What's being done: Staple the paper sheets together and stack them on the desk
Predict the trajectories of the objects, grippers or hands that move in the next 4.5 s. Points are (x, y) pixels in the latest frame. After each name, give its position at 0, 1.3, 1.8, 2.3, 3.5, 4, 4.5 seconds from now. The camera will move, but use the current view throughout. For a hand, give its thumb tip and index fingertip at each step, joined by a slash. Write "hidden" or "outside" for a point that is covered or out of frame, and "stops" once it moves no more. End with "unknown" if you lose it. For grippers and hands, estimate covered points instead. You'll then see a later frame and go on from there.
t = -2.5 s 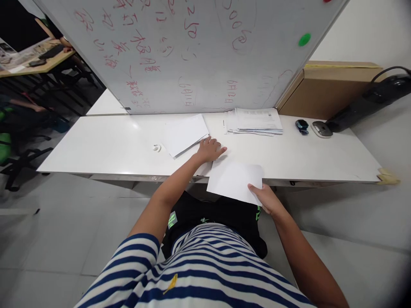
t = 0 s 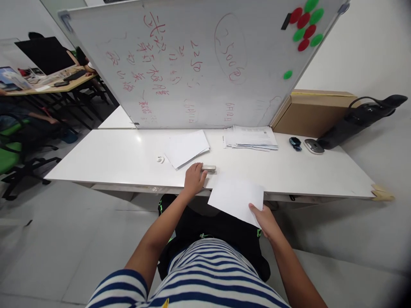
set of white paper sheets: (236, 198) (264, 147) (254, 132) (251, 135) (254, 137) stops
right hand: (248, 205)/(246, 202) (275, 152)/(277, 152) (267, 133)/(267, 133) (263, 134)/(268, 127) (244, 164)/(249, 152) stops

